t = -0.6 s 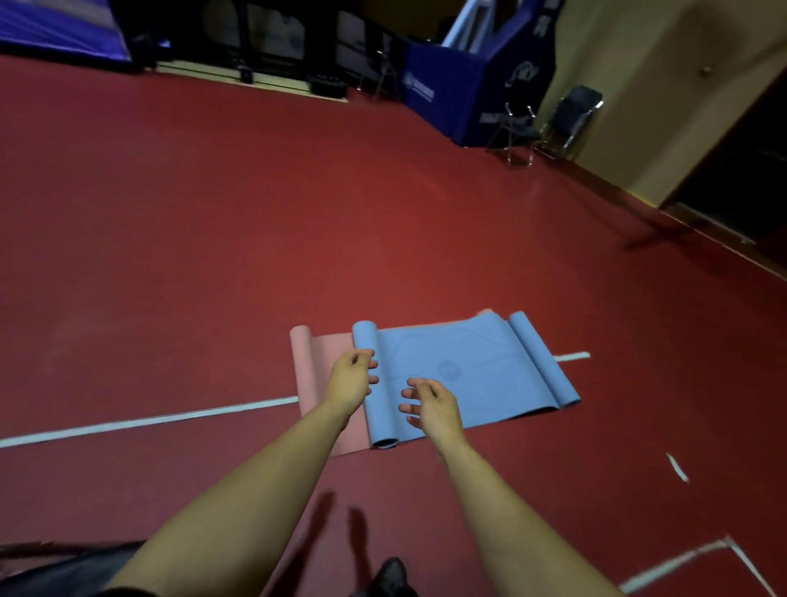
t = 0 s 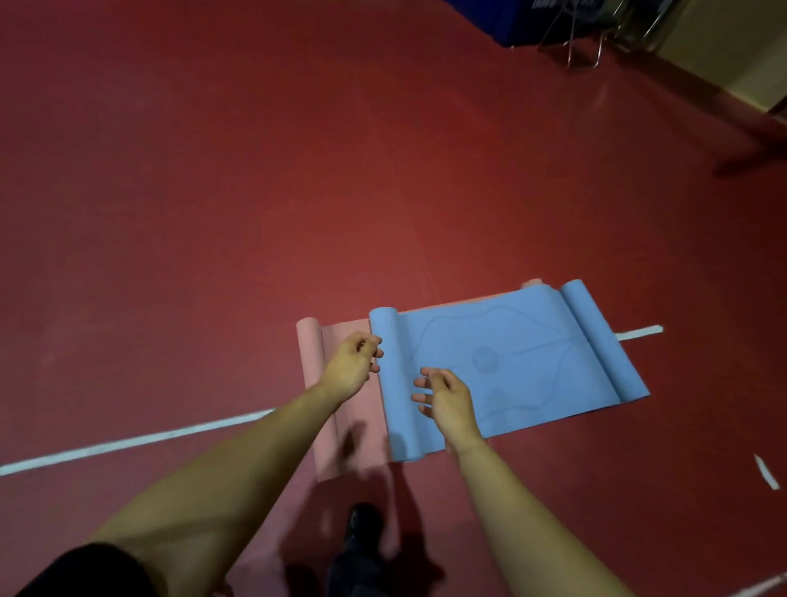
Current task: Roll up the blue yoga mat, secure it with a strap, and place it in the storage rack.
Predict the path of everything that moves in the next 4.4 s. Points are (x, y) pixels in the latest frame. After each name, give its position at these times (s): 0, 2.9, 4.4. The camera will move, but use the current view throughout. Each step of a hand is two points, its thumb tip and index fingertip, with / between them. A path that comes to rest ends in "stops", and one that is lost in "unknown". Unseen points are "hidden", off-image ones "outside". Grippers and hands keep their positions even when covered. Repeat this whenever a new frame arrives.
blue yoga mat: (498, 362) (485, 478) (433, 532)
left hand: (372, 340)/(379, 346) (383, 543)/(423, 501) (386, 568)/(361, 543)
right hand: (433, 377)/(418, 374) outside outside

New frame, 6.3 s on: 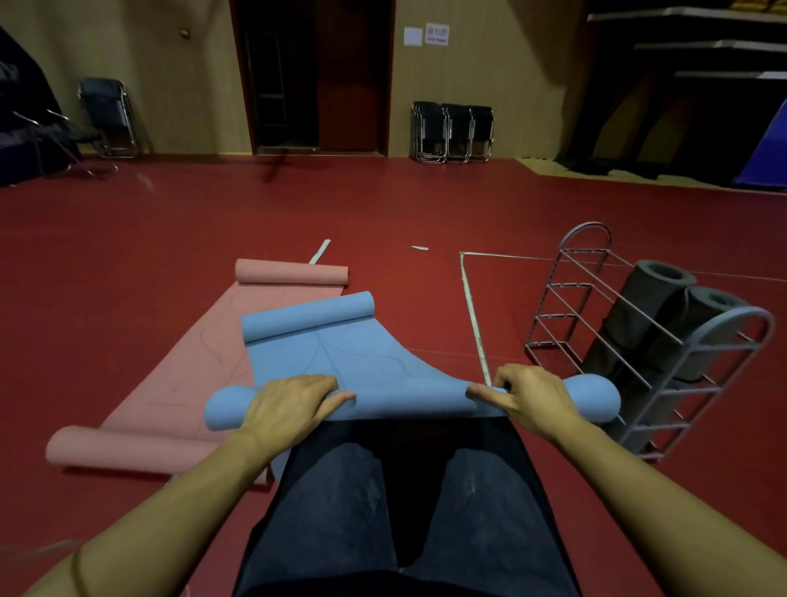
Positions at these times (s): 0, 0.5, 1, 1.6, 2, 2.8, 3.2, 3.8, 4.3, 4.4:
blue yoga mat: (375, 382) (382, 320) (377, 410) (374, 432) (382, 434) (390, 429) (392, 425) (393, 421) stops
left hand: (348, 394)/(320, 400) (345, 272)/(324, 277) (349, 431)/(309, 449) (344, 470)/(303, 480) (360, 469)/(351, 458) (384, 470)/(370, 445) (387, 486)/(376, 450) (384, 451)/(371, 440) (373, 443)/(353, 427) (373, 437)/(354, 428)
right hand: (470, 387)/(503, 398) (486, 284)/(515, 297) (486, 415)/(536, 422) (463, 450)/(496, 454) (470, 441)/(504, 456) (476, 458)/(501, 446) (468, 447)/(497, 451) (468, 440)/(486, 436) (465, 435)/(487, 430) (463, 429)/(486, 431)

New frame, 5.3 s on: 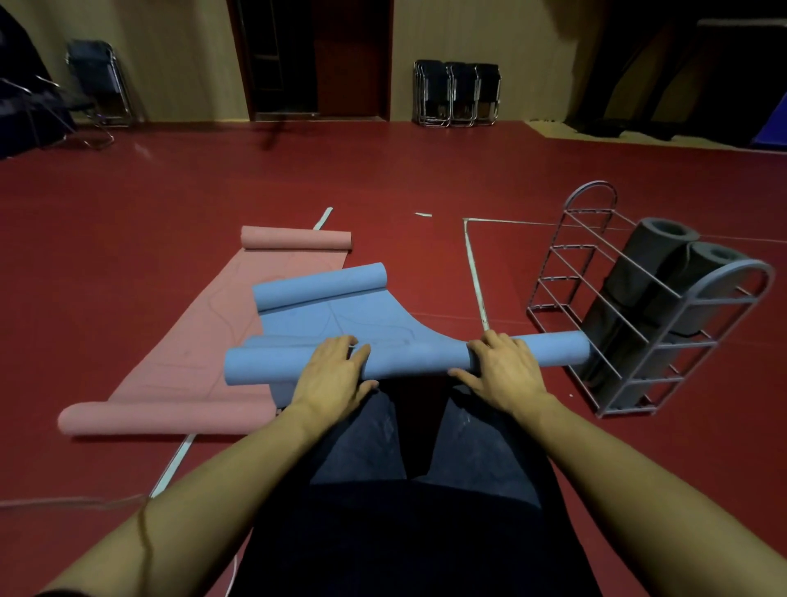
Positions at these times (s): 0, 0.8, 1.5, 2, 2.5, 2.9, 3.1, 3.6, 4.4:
blue yoga mat: (393, 350) (399, 326) (449, 333) (427, 382) (427, 407) (426, 409) (428, 408) (428, 407) (428, 398)
left hand: (373, 385)/(359, 355) (373, 339)/(363, 320) (403, 332)/(389, 316) (385, 373)/(369, 388) (384, 419)/(355, 437) (396, 440)/(360, 438) (394, 430)/(364, 420) (421, 442)/(383, 419) (421, 429)/(395, 402)
right hand: (453, 373)/(476, 358) (455, 347)/(484, 328) (492, 331)/(530, 331) (481, 387)/(518, 404) (474, 438)/(498, 433) (478, 440)/(510, 438) (478, 432)/(510, 441) (472, 423)/(505, 428) (460, 406)/(491, 411)

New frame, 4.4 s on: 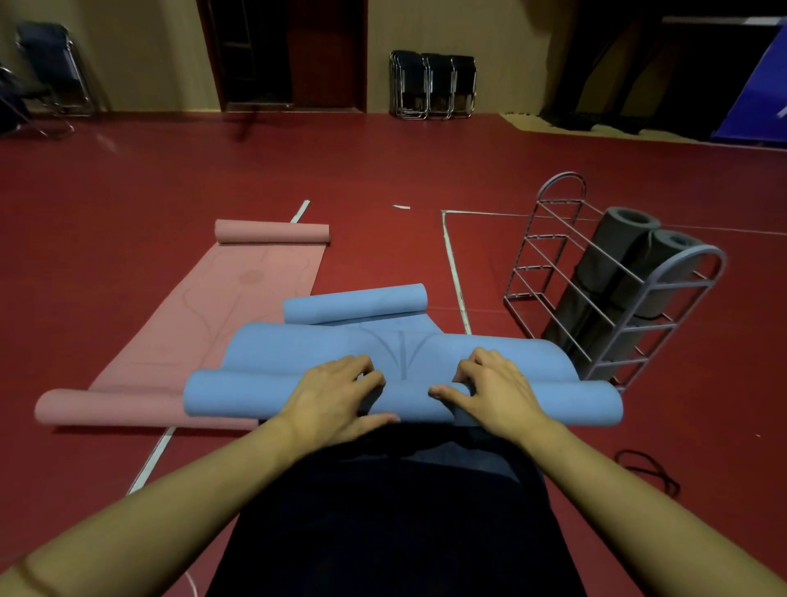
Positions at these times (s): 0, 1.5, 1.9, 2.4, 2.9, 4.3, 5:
blue yoga mat: (403, 382) (405, 357) (404, 356) (406, 349) (405, 344) (403, 331) (404, 327)
left hand: (396, 411)/(371, 387) (400, 361)/(371, 368) (394, 379)/(377, 367) (389, 356)/(388, 332) (387, 345)/(377, 329) (385, 344)/(370, 323) (390, 341)/(375, 309)
right hand: (433, 388)/(463, 392) (426, 365)/(455, 377) (424, 356)/(450, 360) (433, 350)/(451, 359) (429, 341)/(449, 342) (419, 343)/(447, 325) (417, 344)/(449, 323)

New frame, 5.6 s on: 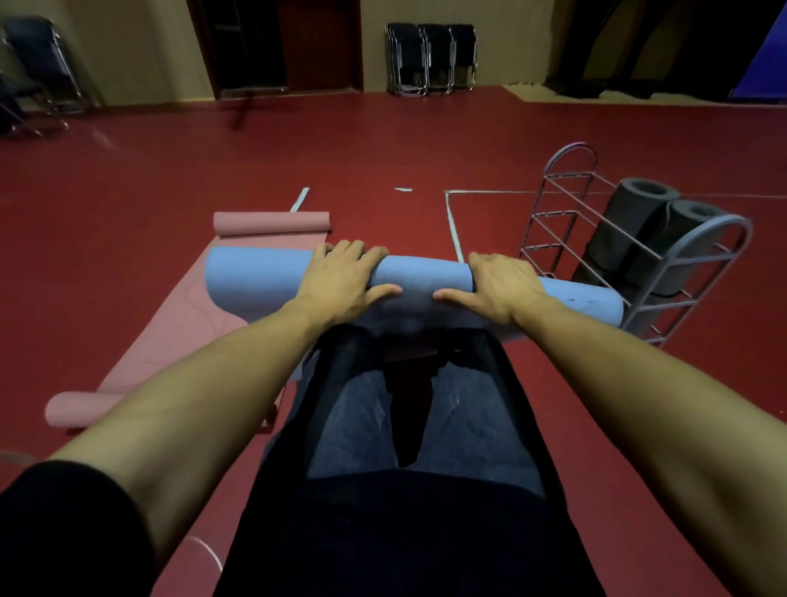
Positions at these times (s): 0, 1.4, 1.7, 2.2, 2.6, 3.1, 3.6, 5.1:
blue yoga mat: (416, 286) (423, 409) (423, 415) (427, 410) (429, 405) (432, 405) (430, 397) (427, 366)
left hand: (398, 287)/(377, 258) (399, 396)/(377, 419) (400, 406)/(356, 422) (406, 389)/(375, 403) (411, 388)/(379, 397) (424, 379)/(387, 386) (405, 365)/(385, 381) (405, 345)/(386, 355)
right hand: (434, 295)/(474, 277) (442, 421)/(495, 420) (444, 425)/(492, 427) (447, 409)/(495, 420) (449, 396)/(484, 404) (445, 387)/(489, 398) (450, 384)/(484, 393) (444, 334)/(470, 356)

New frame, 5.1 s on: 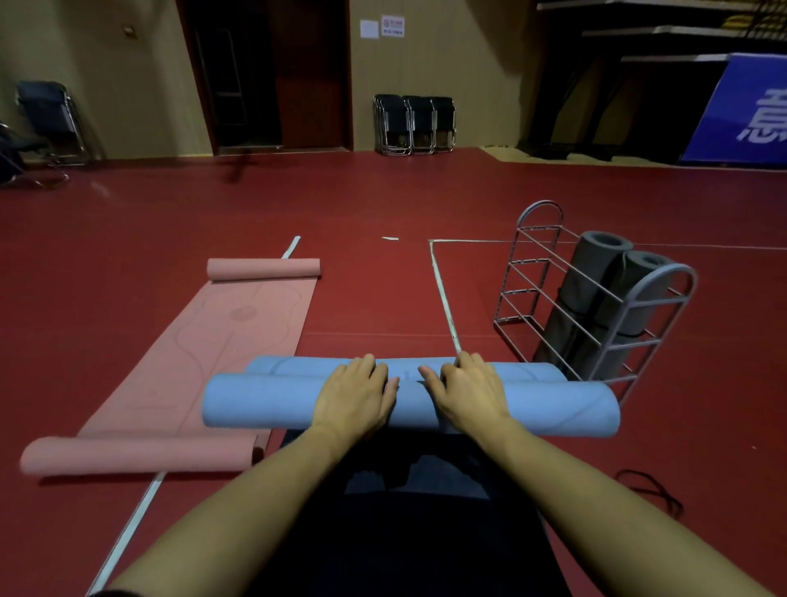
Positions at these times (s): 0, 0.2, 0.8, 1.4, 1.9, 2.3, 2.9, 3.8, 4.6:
blue yoga mat: (411, 399) (412, 393) (413, 384) (410, 380) (409, 369) (412, 363) (411, 354) (413, 309) (417, 230)
left hand: (391, 379)/(373, 388) (396, 367)/(380, 370) (406, 379)/(377, 378) (405, 371)/(379, 372) (402, 380)/(382, 353) (381, 379)/(383, 335) (387, 383)/(381, 336) (381, 329)/(375, 284) (378, 214)/(364, 142)
right hand: (425, 368)/(450, 389) (428, 368)/(451, 385) (426, 362)/(443, 374) (424, 366)/(441, 371) (415, 364)/(439, 359) (413, 382)/(437, 348) (416, 370)/(444, 340) (439, 326)/(454, 278) (449, 205)/(472, 135)

